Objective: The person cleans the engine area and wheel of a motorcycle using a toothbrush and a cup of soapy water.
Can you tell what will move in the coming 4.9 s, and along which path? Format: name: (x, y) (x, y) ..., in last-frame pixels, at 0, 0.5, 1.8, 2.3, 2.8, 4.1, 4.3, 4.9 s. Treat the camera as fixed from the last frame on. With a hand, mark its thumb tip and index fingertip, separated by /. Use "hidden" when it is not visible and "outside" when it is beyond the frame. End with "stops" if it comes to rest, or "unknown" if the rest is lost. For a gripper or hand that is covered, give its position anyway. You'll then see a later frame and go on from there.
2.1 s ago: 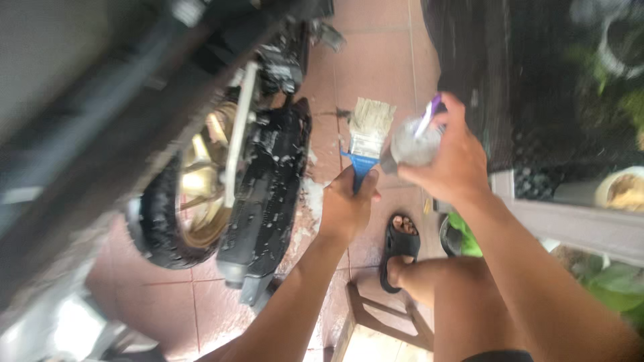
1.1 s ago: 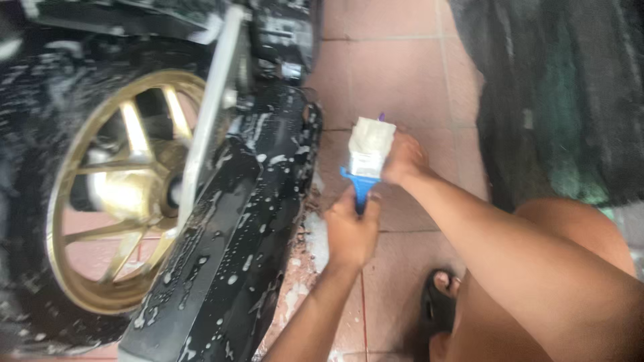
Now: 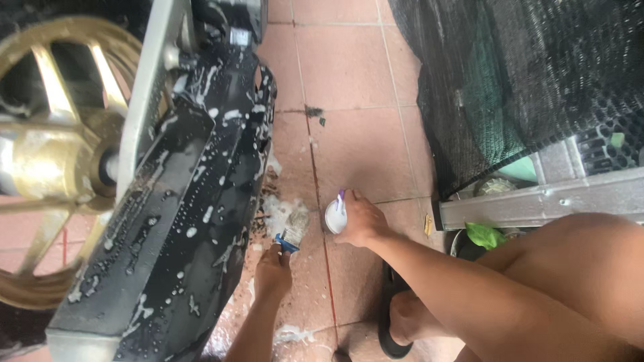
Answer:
blue-handled paintbrush: (289, 238) (294, 242) outside stops
clear plastic cup of soapy water: (338, 216) (340, 220) (336, 263) stops
purple and white toothbrush: (340, 202) (341, 207) (347, 226) (343, 220) (345, 221) (352, 226) (355, 223) hidden
left hand: (286, 252)/(280, 244) (289, 257)/(283, 250) (321, 265)/(303, 233) (324, 268)/(317, 237) (306, 246)/(303, 218) (309, 275)/(309, 251) (288, 263)/(290, 240) (276, 260)/(266, 225)
right hand: (338, 243)/(344, 195) (336, 246)/(347, 198) (344, 224)/(341, 221) (341, 223)/(338, 219) (345, 234)/(347, 225) (347, 228)/(347, 223) (354, 224)/(350, 222) (348, 250)/(350, 216)

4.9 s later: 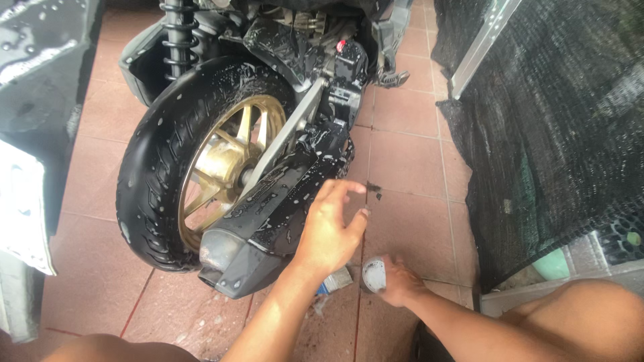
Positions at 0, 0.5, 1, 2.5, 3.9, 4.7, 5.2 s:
clear plastic cup of soapy water: (375, 275) (369, 265) (379, 209) (333, 133) (295, 107) (281, 105) (249, 102)
purple and white toothbrush: hidden hidden (378, 183) (393, 99) (365, 87) (343, 98) (347, 120)
left hand: (362, 213)/(360, 192) (363, 215)/(364, 199) (398, 246)/(364, 177) (358, 154)/(315, 109) (333, 133)/(279, 98) (332, 133)/(270, 93) (305, 125)/(244, 88)
right hand: (380, 290)/(385, 262) (373, 288)/(381, 241) (405, 237)/(383, 175) (399, 104)/(384, 101) (375, 103)/(366, 93) (355, 105)/(352, 95) (360, 113)/(355, 107)

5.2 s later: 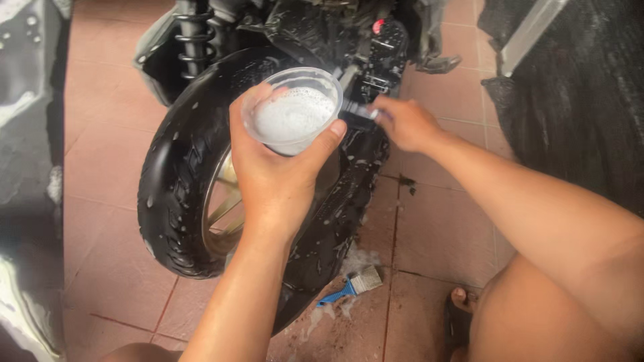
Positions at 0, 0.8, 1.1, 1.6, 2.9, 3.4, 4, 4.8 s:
clear plastic cup of soapy water: (293, 117) (271, 115) (268, 116) (260, 113) (272, 107) (289, 102) (283, 103) (263, 89)
purple and white toothbrush: (366, 112) (359, 89) (361, 79) (361, 93) (369, 157) (382, 165) (355, 195) (375, 176)
left hand: (337, 128)/(270, 89) (318, 125)/(244, 86) (315, 126)/(243, 88) (308, 121)/(233, 87) (325, 114)/(244, 69) (340, 114)/(262, 64) (330, 118)/(262, 71) (304, 98)/(241, 55)
right hand: (380, 104)/(376, 97) (378, 93)/(375, 87) (369, 99)/(366, 91) (380, 97)/(378, 87) (388, 171)/(390, 174) (384, 186)/(383, 188) (378, 198)/(380, 203) (380, 199)/(387, 210)

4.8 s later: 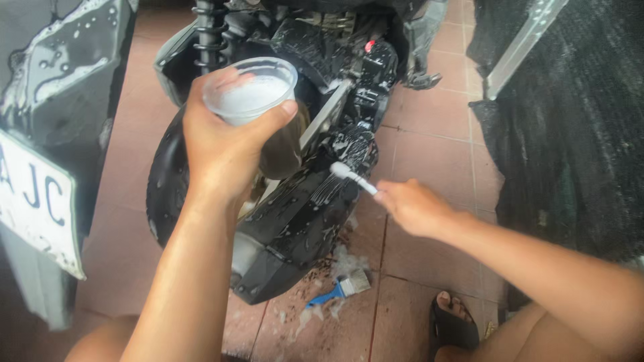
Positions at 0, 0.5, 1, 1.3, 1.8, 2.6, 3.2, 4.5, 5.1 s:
clear plastic cup of soapy water: (254, 103) (243, 104) (238, 107) (241, 106) (248, 111) (270, 118) (298, 124) (302, 127) (289, 120)
purple and white toothbrush: (363, 183) (364, 190) (361, 191) (355, 198) (352, 178) (370, 165) (384, 170) (374, 136) (370, 139)
left hand: (289, 110)/(236, 73) (280, 112)/(228, 79) (276, 115)/(221, 80) (278, 113)/(221, 80) (288, 117)/(232, 83) (311, 133)/(256, 90) (341, 142)/(281, 89) (341, 147)/(288, 100) (330, 138)/(272, 93)
right hand: (367, 205)/(375, 216) (374, 207)/(380, 213) (375, 204)/(381, 211) (375, 202)/(379, 207) (363, 186)/(368, 190) (384, 172)/(389, 180) (394, 181)/(393, 189) (386, 148)/(380, 142) (381, 151)/(377, 145)

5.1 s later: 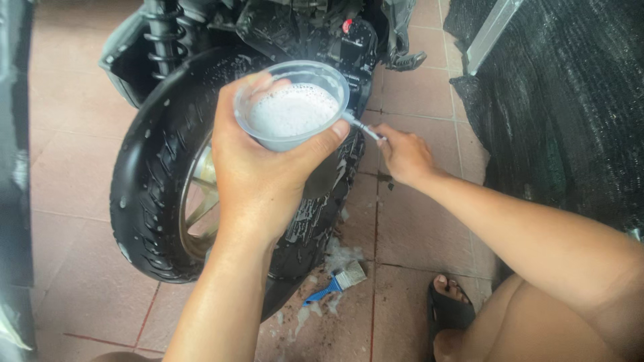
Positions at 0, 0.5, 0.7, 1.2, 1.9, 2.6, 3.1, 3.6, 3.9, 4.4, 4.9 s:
clear plastic cup of soapy water: (293, 111) (293, 109) (292, 113) (323, 108) (305, 112) (232, 125) (181, 147) (186, 147) (188, 143) stops
purple and white toothbrush: (366, 130) (359, 145) (364, 86) (364, 89) (335, 92) (343, 54) (300, 73) (268, 87) (268, 82) (270, 76) (238, 83)
left hand: (341, 130)/(271, 80) (339, 129)/(271, 81) (338, 127)/(273, 85) (365, 130)/(307, 79) (357, 133)/(288, 86) (280, 133)/(210, 103) (230, 164)/(154, 119) (233, 160)/(161, 123) (236, 157)/(160, 116) (238, 155)/(161, 120) (239, 149)/(164, 117)
right hand: (379, 142)/(373, 136) (376, 146)/(368, 135) (382, 103)/(371, 94) (361, 103)/(357, 80) (327, 132)/(317, 113) (373, 78)/(362, 70) (271, 117)/(259, 105) (282, 99)/(283, 101) (277, 102)/(276, 109) (284, 89)/(286, 98) (268, 112)/(260, 109)

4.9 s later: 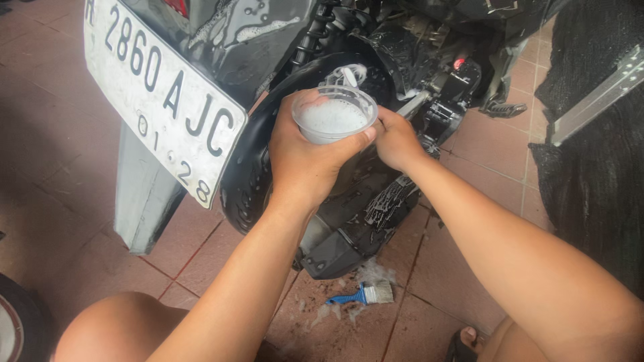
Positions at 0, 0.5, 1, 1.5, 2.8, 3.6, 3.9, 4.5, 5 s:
purple and white toothbrush: (355, 87) (376, 93) (370, 88) (380, 91) (369, 92) (361, 90) (358, 89) (387, 90) (387, 85)
right hand: (370, 118)/(363, 114) (378, 106)/(375, 115) (382, 114)/(375, 113) (381, 108)/(373, 105) (384, 109)/(380, 119) (374, 121)/(366, 114) (379, 108)/(376, 109) (390, 99)/(382, 113) (389, 104)/(388, 114)

